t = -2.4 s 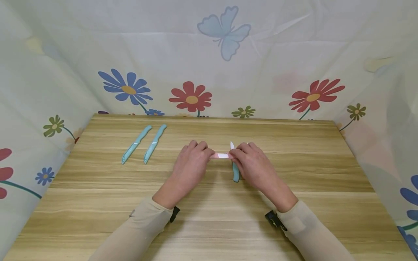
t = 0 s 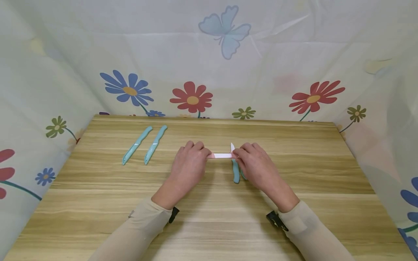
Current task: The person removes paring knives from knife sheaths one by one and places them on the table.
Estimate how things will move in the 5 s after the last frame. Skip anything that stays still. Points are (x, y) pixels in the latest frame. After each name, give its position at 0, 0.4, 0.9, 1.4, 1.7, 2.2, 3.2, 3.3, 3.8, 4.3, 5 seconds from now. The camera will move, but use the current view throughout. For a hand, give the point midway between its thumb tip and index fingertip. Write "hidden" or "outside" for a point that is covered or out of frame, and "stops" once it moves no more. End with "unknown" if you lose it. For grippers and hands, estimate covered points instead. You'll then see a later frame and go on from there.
right hand: (229, 157) (229, 156) (231, 155) (233, 153) (234, 153) (232, 153) (226, 146) (225, 146) (224, 148) (221, 155) (221, 159)

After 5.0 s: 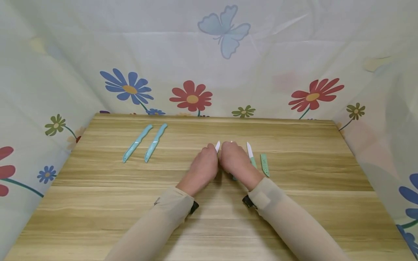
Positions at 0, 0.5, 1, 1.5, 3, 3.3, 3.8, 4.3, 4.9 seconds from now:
pink-handled paring knife: (217, 151) (217, 151) (217, 149) (216, 149) (207, 151) stops
left hand: (210, 157) (211, 156) (211, 157) (211, 156) (189, 143) (174, 137) (161, 127) stops
right hand: (221, 157) (221, 157) (219, 156) (220, 155) (211, 150) (207, 151) (197, 153) (194, 155) (190, 154)

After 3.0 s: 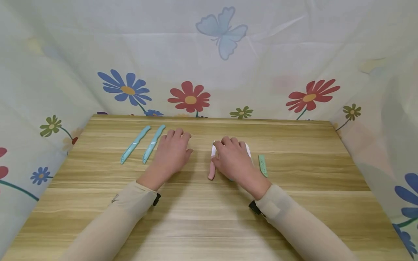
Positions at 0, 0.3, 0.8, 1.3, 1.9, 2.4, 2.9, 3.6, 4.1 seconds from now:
teal-handled paring knife: (155, 138) (155, 138) (155, 138) hidden hidden (159, 144) (162, 145) (164, 145) (166, 140)
teal knife sheath: (148, 152) hidden hidden hidden hidden (164, 158) (175, 157) (178, 155) (183, 150)
left hand: (187, 144) (172, 137) (159, 128) (158, 128) (159, 128) (161, 132) (164, 136) (165, 137) (166, 132)
right hand: (210, 151) (205, 152) (195, 153) (192, 156) (188, 155) (184, 156) (178, 162) (181, 163) (186, 159)

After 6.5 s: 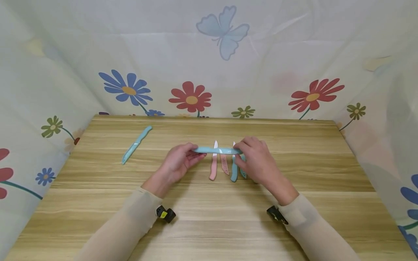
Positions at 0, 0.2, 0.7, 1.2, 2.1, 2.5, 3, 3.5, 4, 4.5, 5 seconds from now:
teal-handled paring knife: (216, 151) (216, 152) (216, 154) (216, 152) (215, 154) (214, 155) (215, 155) (215, 155) (218, 161) stops
teal knife sheath: (231, 152) (231, 153) (231, 154) (231, 153) (229, 154) (229, 155) (229, 156) (230, 156) (228, 161) stops
left hand: (196, 146) (196, 148) (196, 149) (196, 143) (207, 152) (208, 155) (207, 156) (207, 156) (207, 161) stops
right hand: (231, 152) (231, 154) (231, 154) (231, 153) (229, 155) (227, 156) (227, 156) (227, 154) (221, 158) (220, 162) (221, 164)

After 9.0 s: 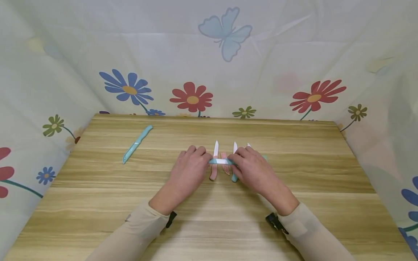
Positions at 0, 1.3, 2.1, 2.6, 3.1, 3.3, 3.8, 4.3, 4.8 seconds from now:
teal-handled paring knife: (215, 161) (213, 160) (211, 159) (211, 158) (208, 158) (207, 156) (203, 153) (197, 150) (191, 147)
teal knife sheath: (230, 162) (232, 161) (233, 160) (233, 160) (235, 159) (235, 159) (235, 156) (228, 152) (215, 149)
left hand: (205, 161) (204, 161) (202, 160) (201, 160) (200, 158) (199, 157) (195, 155) (188, 152) (184, 151)
right hand: (225, 162) (227, 161) (228, 160) (228, 160) (230, 159) (231, 159) (230, 156) (221, 153) (208, 147)

